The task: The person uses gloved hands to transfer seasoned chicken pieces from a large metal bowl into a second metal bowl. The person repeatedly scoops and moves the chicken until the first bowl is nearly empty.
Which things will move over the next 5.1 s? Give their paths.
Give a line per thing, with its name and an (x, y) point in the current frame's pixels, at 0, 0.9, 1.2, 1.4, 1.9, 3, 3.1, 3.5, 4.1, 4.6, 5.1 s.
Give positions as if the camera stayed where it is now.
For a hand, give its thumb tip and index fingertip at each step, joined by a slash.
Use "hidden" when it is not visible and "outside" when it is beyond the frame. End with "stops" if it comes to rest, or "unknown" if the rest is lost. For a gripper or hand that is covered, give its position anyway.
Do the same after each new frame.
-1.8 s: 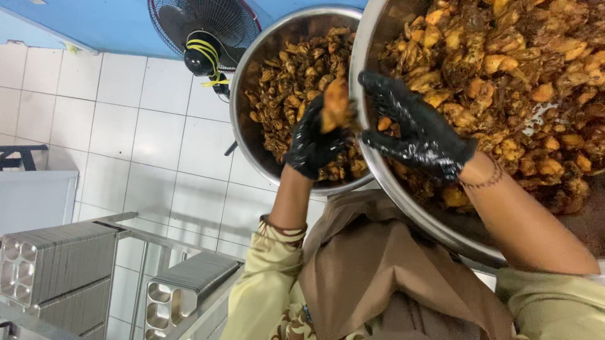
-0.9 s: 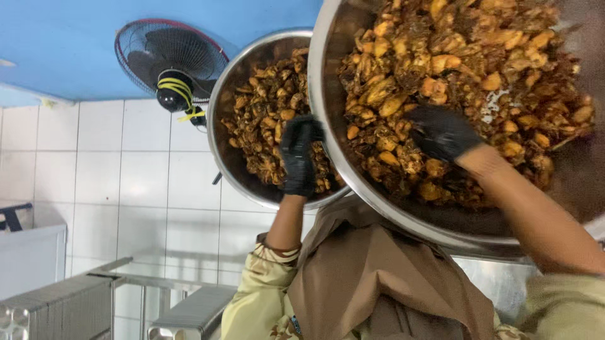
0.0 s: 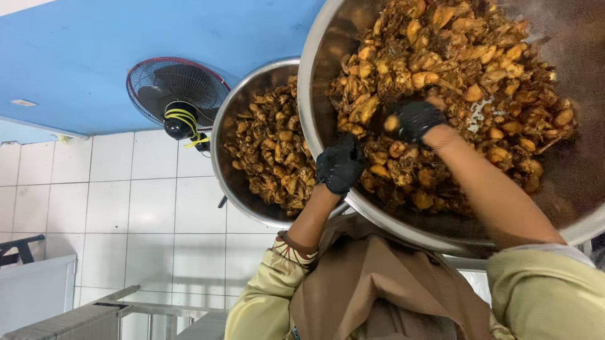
pair of seasoned chicken pieces: (391, 123) (367, 98) (308, 162) (277, 159) hidden hidden hidden hidden hidden hidden hidden
dark seasoned chicken piece: hidden hidden hidden hidden hidden (330, 153) (309, 151) (277, 118) hidden hidden hidden
handful of seasoned chicken: hidden hidden hidden hidden hidden hidden hidden hidden hidden (413, 144) (337, 146)
left hand: (359, 153)/(354, 142) (324, 122)/(334, 112) (283, 132)/(304, 142) (255, 151)/(272, 144) (286, 135)/(298, 123) (310, 139)/(327, 132) (288, 141)/(304, 133) (251, 139)/(258, 128) (337, 137)/(352, 128) (346, 132)/(362, 127) (329, 128)/(342, 128)
right hand: (400, 127)/(408, 125) (361, 115)/(360, 93) (366, 93)/(364, 75) (382, 114)/(384, 86) (408, 142)/(406, 115) (371, 132)/(378, 117) (373, 145)/(384, 124) (399, 135)/(394, 127) (403, 159)/(402, 150) (406, 136)/(400, 119) (341, 137)/(338, 118)

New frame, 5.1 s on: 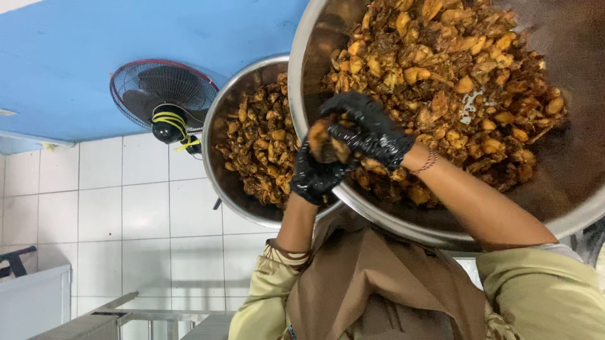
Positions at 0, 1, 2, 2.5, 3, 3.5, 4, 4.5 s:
handful of seasoned chicken: hidden hidden hidden hidden hidden (387, 156) (383, 146) (317, 149)
left hand: (318, 123)/(331, 123) (338, 134)/(354, 133) (348, 131)/(359, 123) (355, 135)/(372, 128) (344, 131)/(350, 118) (361, 129)/(378, 128) (355, 127)/(376, 125) (306, 126)/(326, 130)
right hand: (331, 133)/(327, 113) (390, 153)/(374, 126) (398, 179)/(395, 160) (413, 143)/(405, 134) (394, 168)/(390, 147) (387, 148)/(375, 125) (382, 102)/(373, 88) (374, 97)/(372, 77)

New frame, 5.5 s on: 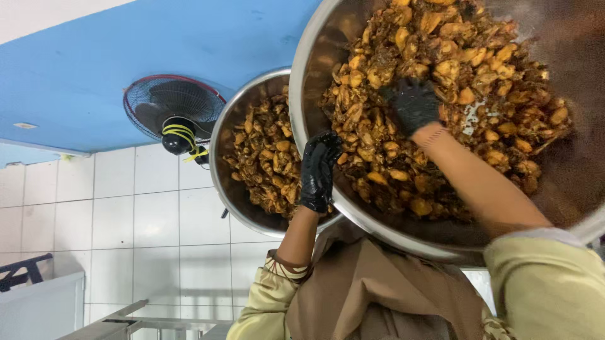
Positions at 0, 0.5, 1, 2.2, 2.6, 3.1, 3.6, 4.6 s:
handful of seasoned chicken: hidden hidden hidden hidden hidden hidden (341, 140) (320, 158)
left hand: (320, 146)/(326, 136) (321, 143)/(326, 132) (322, 140)/(329, 130) (268, 147)/(277, 130) (325, 142)/(332, 133) (331, 136)/(332, 126) (326, 122)/(342, 121) (322, 131)/(331, 126)
right hand: (388, 104)/(392, 82) (359, 105)/(362, 90) (372, 137)/(370, 118) (394, 96)/(403, 73) (400, 143)/(402, 128) (373, 89)/(368, 76) (394, 83)/(399, 68) (339, 154)/(328, 138)

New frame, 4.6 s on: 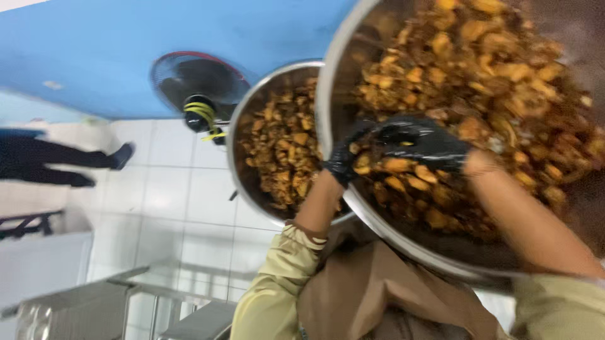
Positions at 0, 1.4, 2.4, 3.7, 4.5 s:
handful of seasoned chicken: (364, 156) (381, 157) (405, 160) hidden hidden
browned chicken piece: hidden hidden hidden (401, 205) (290, 149)
left hand: (371, 130)/(379, 126) (368, 130)/(372, 137) (403, 141)/(412, 149) (369, 166)/(374, 153) (268, 144)/(282, 137)
right hand: (389, 154)/(380, 136) (440, 156)/(437, 127) (423, 172)/(431, 126) (402, 205)/(393, 183) (464, 132)/(473, 112)

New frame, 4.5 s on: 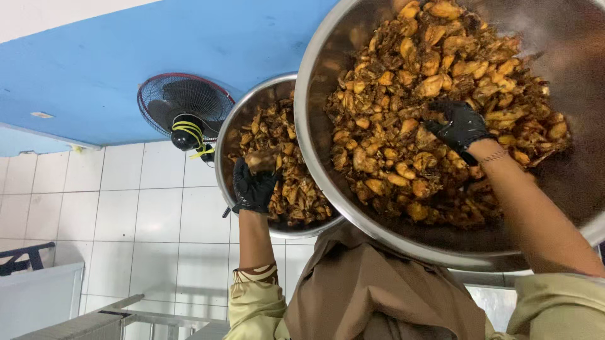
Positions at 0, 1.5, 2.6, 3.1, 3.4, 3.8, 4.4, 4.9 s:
large steel bowl of chicken: (454, 113) (462, 112) (445, 122) (446, 120) (446, 122) (458, 117) stops
left hand: (238, 160)/(251, 152) (335, 183)/(317, 173) (321, 177)/(304, 167) (322, 179)/(306, 167) (323, 180)/(297, 170) (368, 160)/(363, 145) (368, 153)/(371, 145) (352, 142)/(367, 141)
right hand: (424, 124)/(430, 104) (550, 166)/(556, 148) (366, 148)/(363, 142) (380, 107)/(382, 84) (386, 119)/(384, 107) (407, 127)/(398, 117) (407, 172)/(418, 175) (418, 199)/(400, 189)

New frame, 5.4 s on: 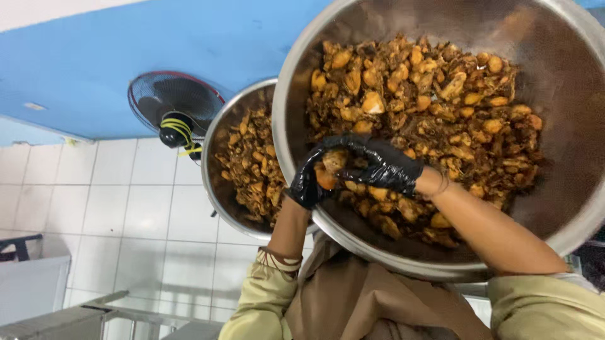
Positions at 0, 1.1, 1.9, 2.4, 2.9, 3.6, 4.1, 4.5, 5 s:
pale golden chicken piece: (373, 103) (347, 95) hidden hidden hidden hidden hidden hidden hidden
seasoned chicken piece: hidden hidden hidden (345, 98) (306, 130) (251, 175) hidden hidden hidden
golden chicken piece: hidden hidden hidden hidden hidden hidden (350, 96) (322, 125) (275, 168)
left hand: (323, 149)/(338, 145) (306, 126)/(309, 114) (235, 163)/(247, 155) (239, 167)/(252, 160) (264, 156)/(278, 149) (232, 167)/(249, 158) (233, 146)/(247, 137) (290, 136)/(306, 132) (249, 156)/(271, 150)
right hand: (347, 170)/(336, 141) (339, 109)/(352, 94) (359, 110)/(360, 95) (349, 95)/(355, 96) (346, 174)/(342, 154) (342, 82)/(355, 73) (347, 87)/(357, 74) (326, 128)/(316, 105) (292, 183)/(273, 160)

